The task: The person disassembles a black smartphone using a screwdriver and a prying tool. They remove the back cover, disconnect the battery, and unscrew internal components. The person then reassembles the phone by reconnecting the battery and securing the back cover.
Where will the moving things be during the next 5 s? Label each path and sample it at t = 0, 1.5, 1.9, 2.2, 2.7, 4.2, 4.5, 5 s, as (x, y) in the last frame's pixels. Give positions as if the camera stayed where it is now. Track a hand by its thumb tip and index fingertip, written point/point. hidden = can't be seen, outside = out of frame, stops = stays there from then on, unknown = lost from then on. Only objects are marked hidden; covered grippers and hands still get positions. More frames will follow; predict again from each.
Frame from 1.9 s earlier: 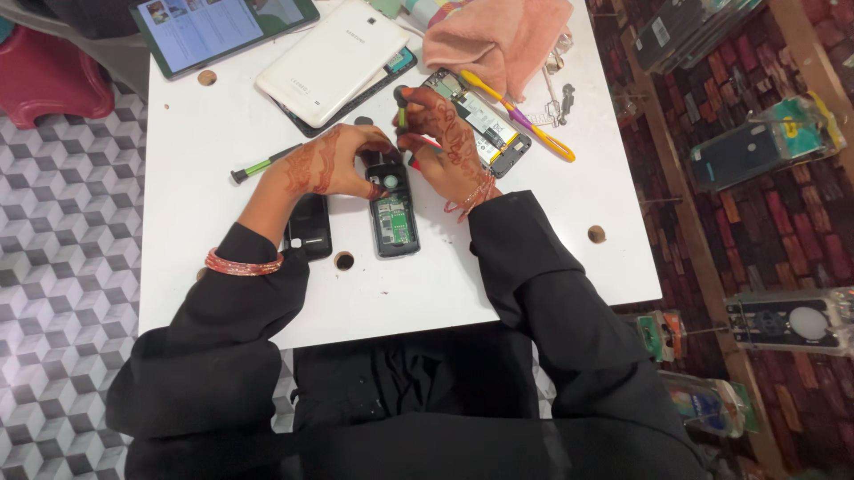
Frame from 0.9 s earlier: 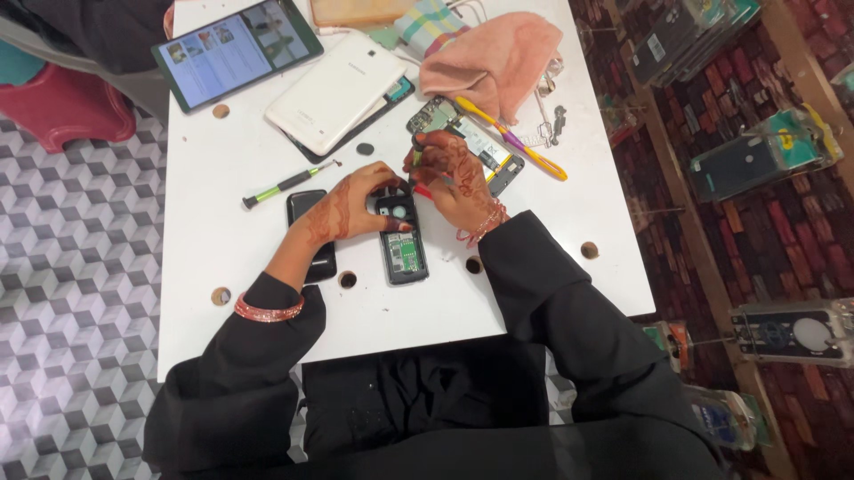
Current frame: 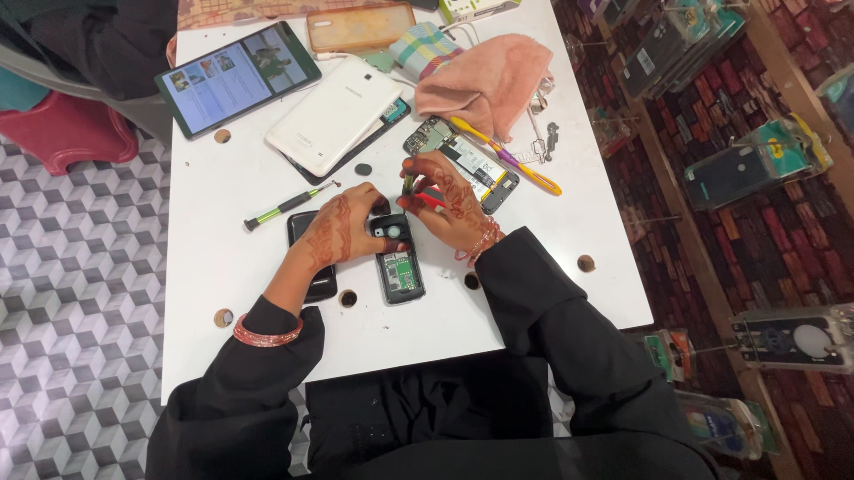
black phone with exposed green circuit board: (396, 257) (380, 234) (382, 248) (390, 260) stops
green and black screwdriver: (407, 187) (426, 187) (421, 184) (412, 190) (400, 186) (403, 183) stops
left hand: (400, 250)/(381, 212) (385, 218)/(385, 188) (396, 233)/(373, 210) (399, 246)/(378, 217) (344, 241)/(298, 235) (332, 223)/(306, 233) (354, 209)/(326, 194) (381, 244)/(382, 221)
right hand: (407, 204)/(405, 169) (434, 195)/(438, 181) (422, 195)/(430, 166) (414, 197)/(410, 174) (399, 208)/(399, 169) (400, 204)/(404, 163) (422, 206)/(406, 164) (422, 202)/(411, 161)

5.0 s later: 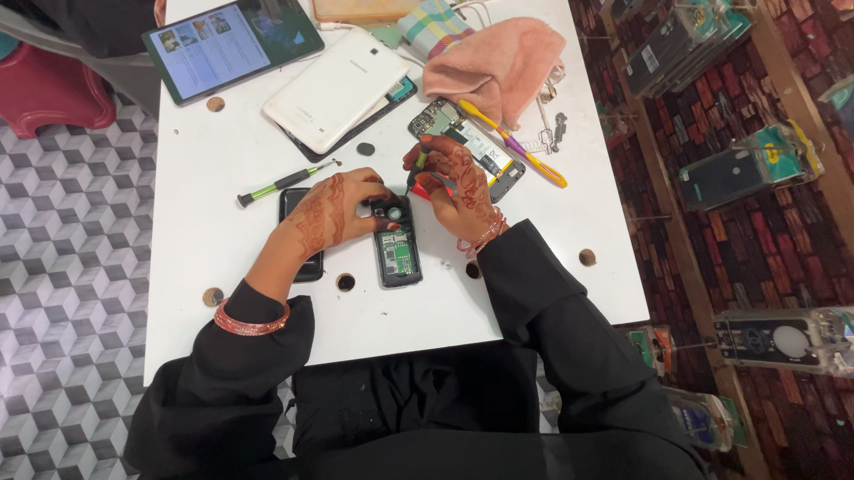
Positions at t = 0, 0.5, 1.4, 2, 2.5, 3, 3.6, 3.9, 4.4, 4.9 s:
black phone with exposed green circuit board: (395, 241) (395, 241) (400, 233) (387, 226) (383, 225) stops
left hand: (387, 226)/(388, 203) (387, 227)/(390, 204) (384, 230)/(378, 186) (396, 252)/(394, 191) (405, 239)/(394, 184) (405, 238)/(391, 184) (406, 235)/(377, 188) stops
right hand: (431, 184)/(425, 142) (431, 185)/(422, 143) (435, 173)/(445, 130) (432, 178)/(430, 117) (419, 184)/(433, 128) (419, 186)/(423, 129) (434, 185)/(416, 132) (418, 183)/(420, 135) (410, 179)/(412, 142) (414, 181)/(404, 140)

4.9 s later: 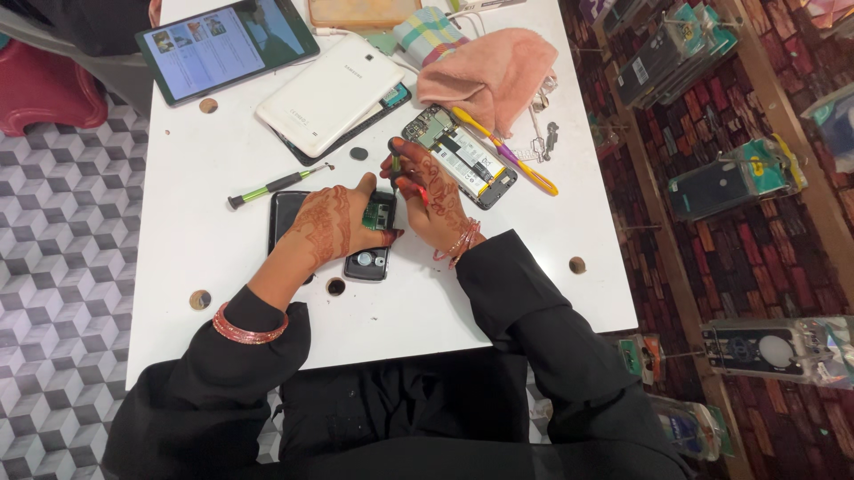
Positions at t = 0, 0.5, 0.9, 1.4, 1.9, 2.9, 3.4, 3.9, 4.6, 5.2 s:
right hand: (404, 186)/(395, 145) (420, 186)/(402, 143) (396, 184)/(394, 153) (397, 186)/(406, 152) (417, 179)/(413, 136) (409, 187)/(405, 145) (397, 191)/(397, 156) (397, 195)/(396, 157) (400, 193)/(393, 159) (404, 190)/(398, 153)

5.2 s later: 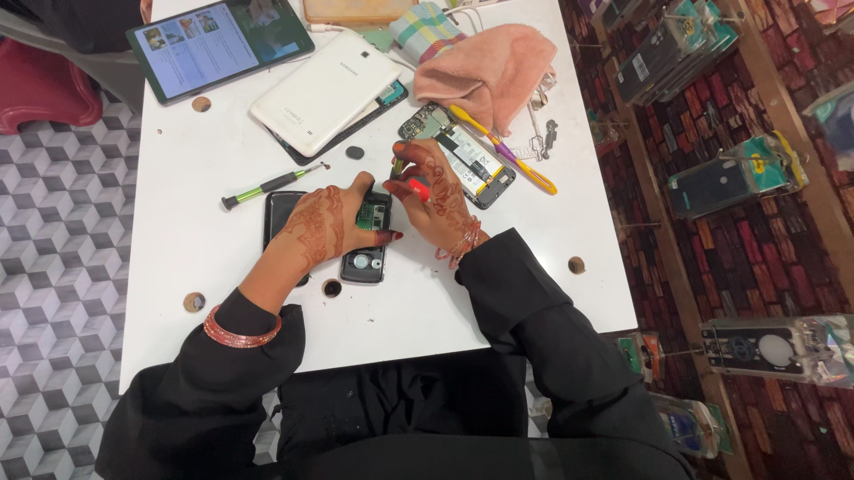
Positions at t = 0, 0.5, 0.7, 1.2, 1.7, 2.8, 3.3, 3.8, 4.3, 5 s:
right hand: (401, 189)/(395, 151) (405, 188)/(397, 148) (420, 193)/(399, 146) (418, 192)/(393, 149) (417, 194)/(400, 146) (412, 193)/(405, 145) (405, 193)/(398, 145) (401, 191)/(400, 146) (421, 195)/(404, 147) (414, 192)/(403, 149)

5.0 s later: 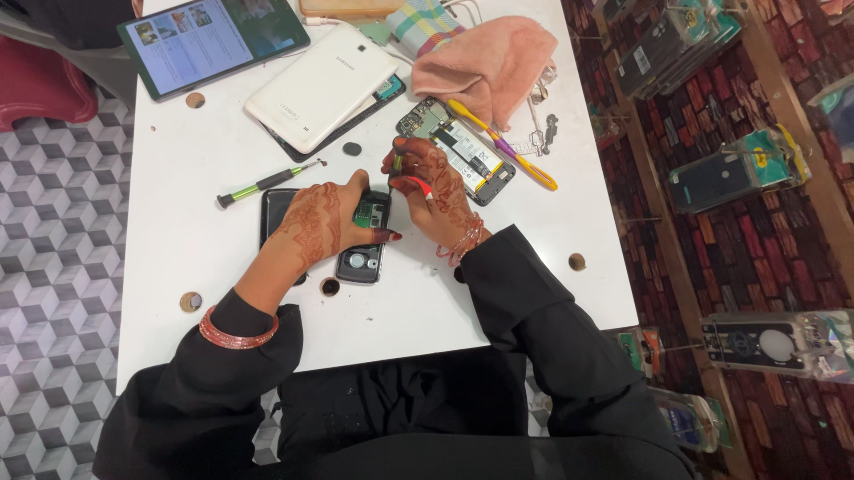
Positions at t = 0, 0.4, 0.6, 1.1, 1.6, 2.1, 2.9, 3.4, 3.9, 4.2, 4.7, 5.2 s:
green and black screwdriver: (396, 164) (402, 162) (405, 161) (413, 159) (411, 162) (394, 168) (377, 193) (386, 175) (394, 169) (396, 168) (425, 158) (419, 172)
left hand: (397, 241)/(360, 192) (398, 242)/(358, 197) (398, 242)/(359, 199) (392, 206)/(375, 184) (362, 192)/(369, 185) (327, 167)/(330, 159) (335, 156)/(319, 150) (350, 204)/(348, 194) (359, 228)/(349, 192) (372, 246)/(363, 194) (370, 248)/(352, 205) (372, 246)/(370, 204)
right hand: (412, 189)/(399, 146) (413, 187)/(408, 142) (415, 187)/(413, 139) (414, 181)/(427, 141) (410, 179)/(425, 143) (384, 193)/(395, 147) (366, 228)/(371, 163) (380, 195)/(383, 158) (387, 193)/(399, 144) (385, 194)/(401, 146) (405, 179)/(452, 137) (399, 191)/(446, 153)

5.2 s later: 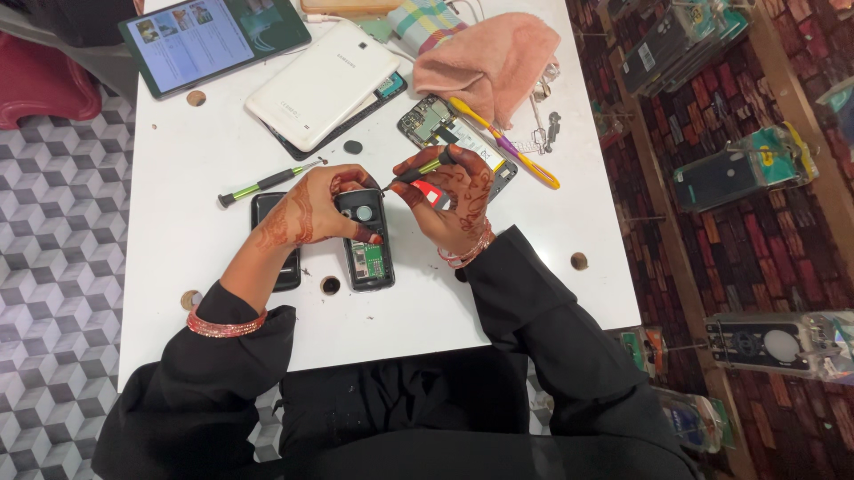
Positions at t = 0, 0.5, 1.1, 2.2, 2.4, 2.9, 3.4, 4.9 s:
black phone with exposed green circuit board: (366, 240) (366, 241) (370, 245) (375, 252) (377, 253) (382, 251) stops
green and black screwdriver: (422, 169) (418, 173) (393, 185) (400, 170) (396, 178) (394, 172) (388, 169) (400, 173)
left hand: (374, 244)/(373, 202) (373, 244)/(371, 203) (381, 247)/(376, 204) (386, 255)/(385, 200) (388, 255)/(387, 202) (393, 254)/(392, 194) (395, 254)/(395, 196) (394, 256)/(390, 204)
right hand: (402, 189)/(448, 151) (400, 192)/(439, 155) (389, 200)/(396, 174) (406, 191)/(404, 147) (389, 194)/(392, 161) (407, 192)/(395, 151) (402, 195)/(393, 149) (396, 205)/(399, 152)

